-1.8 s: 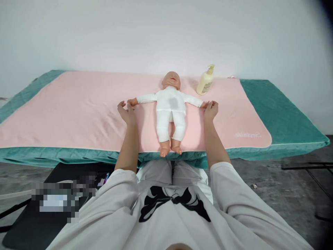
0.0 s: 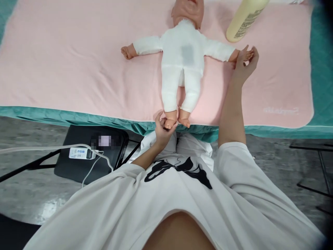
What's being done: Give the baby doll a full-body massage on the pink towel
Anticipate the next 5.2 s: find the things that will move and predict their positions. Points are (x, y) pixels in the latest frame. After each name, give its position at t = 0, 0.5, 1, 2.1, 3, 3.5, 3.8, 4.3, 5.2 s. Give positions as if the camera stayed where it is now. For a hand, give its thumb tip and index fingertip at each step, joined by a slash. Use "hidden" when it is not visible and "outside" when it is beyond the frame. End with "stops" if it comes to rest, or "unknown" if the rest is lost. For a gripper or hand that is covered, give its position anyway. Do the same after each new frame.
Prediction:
left hand: (178, 124)/(163, 111) (169, 122)/(159, 112) (167, 115)/(155, 103) (176, 101)/(162, 86) (166, 121)/(158, 111) (168, 118)/(160, 108) (171, 110)/(161, 99) (178, 94)/(167, 78) (172, 115)/(163, 105)
right hand: (243, 54)/(253, 48) (245, 49)/(260, 38) (216, 55)/(218, 41) (209, 59)/(212, 48) (237, 60)/(241, 57) (225, 53)/(232, 40) (204, 63)/(201, 52) (196, 68)/(189, 63) (235, 57)/(243, 44)

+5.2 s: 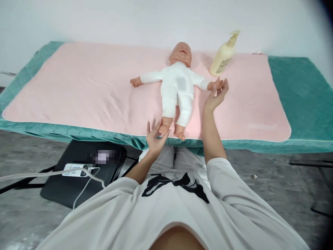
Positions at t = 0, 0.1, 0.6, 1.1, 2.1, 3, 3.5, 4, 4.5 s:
left hand: (169, 130)/(162, 121) (167, 133)/(160, 125) (165, 136)/(159, 127) (167, 131)/(159, 122) (172, 112)/(163, 101) (167, 131)/(159, 122) (166, 134)/(159, 125) (165, 134)/(159, 125) (165, 129)/(158, 121)
right hand: (218, 86)/(222, 77) (223, 88)/(226, 81) (222, 88)/(224, 85) (214, 85)/(227, 78) (188, 93)/(187, 87) (210, 86)/(219, 77) (215, 88)/(224, 80) (220, 90)/(227, 86) (211, 86)/(217, 77)

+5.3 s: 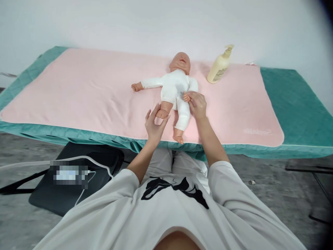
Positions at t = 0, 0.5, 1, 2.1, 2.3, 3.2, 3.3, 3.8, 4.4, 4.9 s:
left hand: (169, 116)/(159, 105) (168, 122)/(158, 111) (164, 136)/(158, 127) (164, 131)/(157, 123) (165, 127)/(157, 117) (168, 115)/(157, 103) (168, 116)/(157, 104) (166, 130)/(157, 120) (164, 137)/(158, 128) (166, 133)/(157, 124)
right hand: (188, 100)/(187, 95) (193, 98)/(194, 90) (212, 94)/(221, 88) (204, 95)/(214, 84) (196, 97)/(200, 86) (190, 98)/(185, 95) (190, 98)/(186, 94) (204, 94)/(213, 85) (214, 95)/(221, 93) (202, 94)/(213, 86)

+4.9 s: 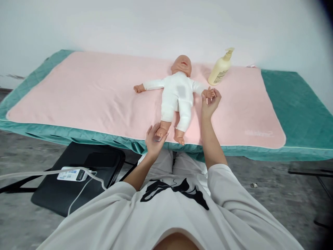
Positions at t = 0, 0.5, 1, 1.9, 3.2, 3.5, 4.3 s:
left hand: (167, 133)/(158, 124) (170, 120)/(159, 108) (172, 117)/(160, 105) (164, 137)/(158, 129) (170, 124)/(160, 112) (172, 119)/(160, 105) (172, 125)/(160, 112)
right hand: (203, 96)/(214, 88) (192, 100)/(192, 93) (190, 100)/(188, 94) (211, 97)/(224, 91) (194, 99)/(194, 91) (192, 100)/(190, 92) (195, 99)/(194, 91)

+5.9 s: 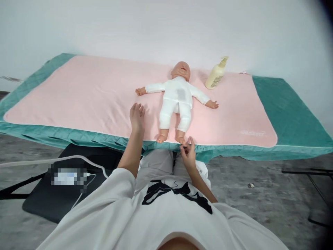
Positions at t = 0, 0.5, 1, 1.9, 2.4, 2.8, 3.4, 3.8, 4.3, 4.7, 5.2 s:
left hand: (136, 103)/(138, 102) (145, 87)/(137, 86) (143, 82)/(131, 79) (176, 87)/(177, 82) (176, 92)/(176, 87) (158, 79)/(149, 70) (139, 84)/(137, 86) (140, 85)/(136, 88) (154, 79)/(146, 71) (174, 93)/(174, 85) (175, 95)/(177, 92)
right hand: (181, 146)/(190, 137) (178, 141)/(187, 135) (193, 139)/(198, 135) (194, 118)/(205, 113) (191, 110)/(201, 106) (195, 118)/(206, 112) (187, 139)/(196, 132) (184, 140)/(191, 135) (188, 135)/(195, 129) (189, 122)/(197, 114) (188, 116)/(197, 107)

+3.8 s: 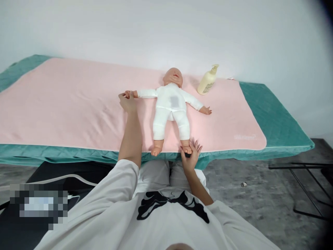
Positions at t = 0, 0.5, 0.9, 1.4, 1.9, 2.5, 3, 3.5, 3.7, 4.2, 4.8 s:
left hand: (130, 91)/(127, 95) (147, 87)/(137, 78) (168, 100)/(168, 93) (169, 103)/(171, 99) (155, 93)/(150, 84) (138, 90)/(125, 89) (139, 95)/(128, 94) (150, 91)/(146, 83) (163, 98)/(161, 91) (168, 103)/(169, 99) (154, 92)/(147, 82)
right hand: (181, 149)/(188, 143) (185, 144)/(192, 138) (185, 131)/(193, 123) (185, 125)/(193, 116) (186, 139)/(197, 130) (183, 148)/(189, 140) (182, 148)/(191, 139) (186, 142)/(196, 132) (186, 136)/(196, 126) (186, 126)/(195, 116) (188, 131)/(199, 120)

